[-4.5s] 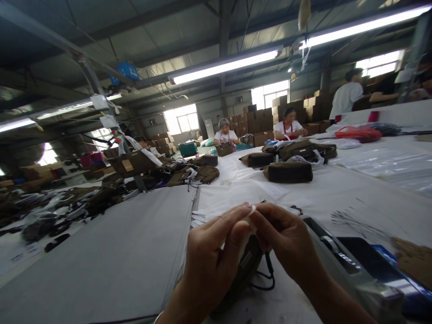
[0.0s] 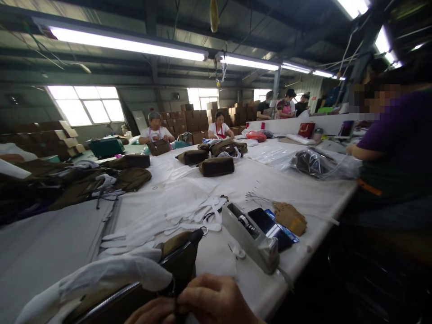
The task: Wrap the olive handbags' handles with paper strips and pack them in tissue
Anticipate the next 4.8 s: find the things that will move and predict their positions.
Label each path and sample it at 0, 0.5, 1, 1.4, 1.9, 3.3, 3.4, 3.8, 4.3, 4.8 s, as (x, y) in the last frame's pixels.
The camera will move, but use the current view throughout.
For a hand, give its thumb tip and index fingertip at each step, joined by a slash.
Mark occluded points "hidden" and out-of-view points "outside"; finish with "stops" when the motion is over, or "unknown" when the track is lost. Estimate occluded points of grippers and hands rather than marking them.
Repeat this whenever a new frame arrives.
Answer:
olive handbag: (142, 288) (141, 281) (109, 312) (97, 322) (103, 317) (104, 317) (106, 316) (107, 312) outside (90, 323)
white serrated paper strip: (74, 288) (83, 265) outside outside outside outside outside (113, 308) (103, 321) outside
right hand: (182, 309)/(173, 303) (182, 311)/(176, 303) (179, 310)/(173, 316) (201, 282)/(192, 279) (194, 282)/(186, 282) (188, 280)/(181, 278) (184, 281)/(177, 279) (179, 277)/(172, 278) (177, 277)/(168, 280) (210, 258)/(208, 255)

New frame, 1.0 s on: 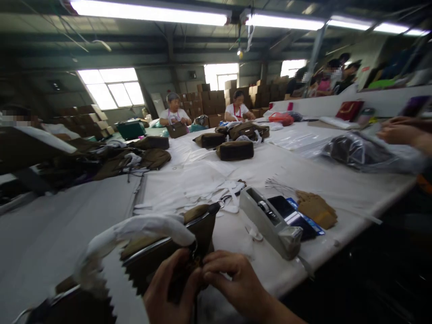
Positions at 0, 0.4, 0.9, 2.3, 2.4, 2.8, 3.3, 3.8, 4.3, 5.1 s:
olive handbag: (145, 265) (136, 271) (140, 268) (142, 268) (143, 268) (143, 265) (132, 274) (132, 272) (131, 272) (136, 270)
white serrated paper strip: (118, 279) (133, 281) (133, 283) (143, 281) (145, 280) (148, 263) (141, 271) (138, 284) (138, 287) (147, 283)
left hand: (195, 270)/(186, 255) (193, 269)/(187, 254) (193, 269)/(188, 255) (187, 265)/(184, 252) (187, 265)/(185, 252) (178, 263)/(185, 250) (175, 262)/(184, 250) (161, 262)/(161, 266) (197, 262)/(204, 261) (202, 267)/(207, 265)
right hand: (203, 275)/(197, 279) (222, 256)/(213, 252) (216, 255)/(208, 253) (210, 252)/(204, 250) (207, 252)/(200, 250) (202, 248)/(195, 248) (200, 248)/(192, 249) (232, 237)/(230, 234) (218, 246)/(214, 248) (210, 258)/(210, 261)

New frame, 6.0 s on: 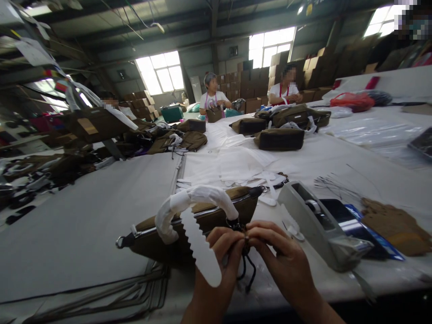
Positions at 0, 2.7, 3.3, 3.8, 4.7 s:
white serrated paper strip: (198, 241) hidden (195, 246) (195, 240) (203, 232)
white tissue sheet: hidden (274, 282) (244, 263) (237, 247) (251, 263)
right hand: (255, 237)/(253, 237) (305, 309)/(269, 258) (253, 247)/(247, 255) (240, 244)/(234, 237) unknown

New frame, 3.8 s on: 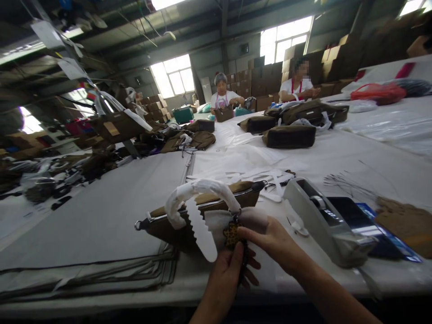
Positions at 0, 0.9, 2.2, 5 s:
white serrated paper strip: (199, 225) (206, 218) (207, 224) hidden
white tissue sheet: (236, 232) (248, 246) (232, 225) hidden
left hand: (236, 240)/(249, 257) (233, 235)/(228, 228) (233, 247)/(221, 218) unknown

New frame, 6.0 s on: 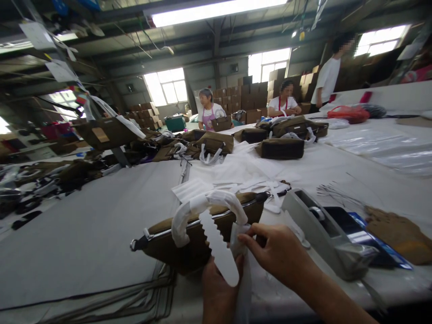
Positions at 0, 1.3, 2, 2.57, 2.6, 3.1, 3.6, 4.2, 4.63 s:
olive handbag: (199, 232) (204, 229) (199, 232) (189, 235) (190, 235) (188, 239) (189, 239) (200, 231) (200, 228)
white serrated paper strip: (216, 243) (205, 234) (198, 241) (196, 239) (197, 242) (191, 246) (193, 244) (215, 234) (213, 231)
white tissue sheet: (241, 257) (240, 259) (238, 280) (237, 271) (237, 271) (235, 272) (236, 272) (240, 274) (242, 278)
left hand: (241, 253)/(233, 248) (246, 249)/(237, 247) (240, 288)/(230, 277) (237, 283)/(227, 272) (236, 282)/(226, 272) (233, 280)/(224, 273) (234, 280)/(226, 273) (240, 287)/(236, 277) (244, 291)/(240, 279)
right hand: (240, 235)/(250, 244) (248, 311)/(244, 311) (253, 300)/(248, 310) (363, 228)/(351, 234) (365, 227)/(353, 233) (383, 258)/(374, 254) (367, 261)/(366, 269) (248, 292)/(248, 240) (250, 276)/(253, 240)

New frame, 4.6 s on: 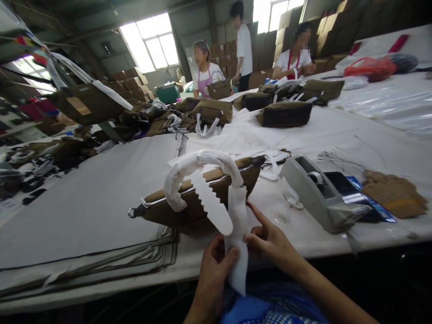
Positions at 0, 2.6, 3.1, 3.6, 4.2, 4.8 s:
olive handbag: (196, 196) hidden (204, 186) (229, 185) (231, 191) (222, 184)
white serrated paper strip: (209, 198) hidden (228, 186) (255, 170) hidden hidden
white tissue sheet: (237, 236) hidden (261, 210) (273, 217) (284, 194) (259, 171)
brown cardboard hang tag: hidden (409, 171) (394, 158) (319, 226) (234, 211) hidden
right hand: (244, 234)/(249, 205) (388, 149)/(382, 155) (355, 146)/(353, 149) (309, 194)/(299, 193) (225, 186)/(224, 180) unknown

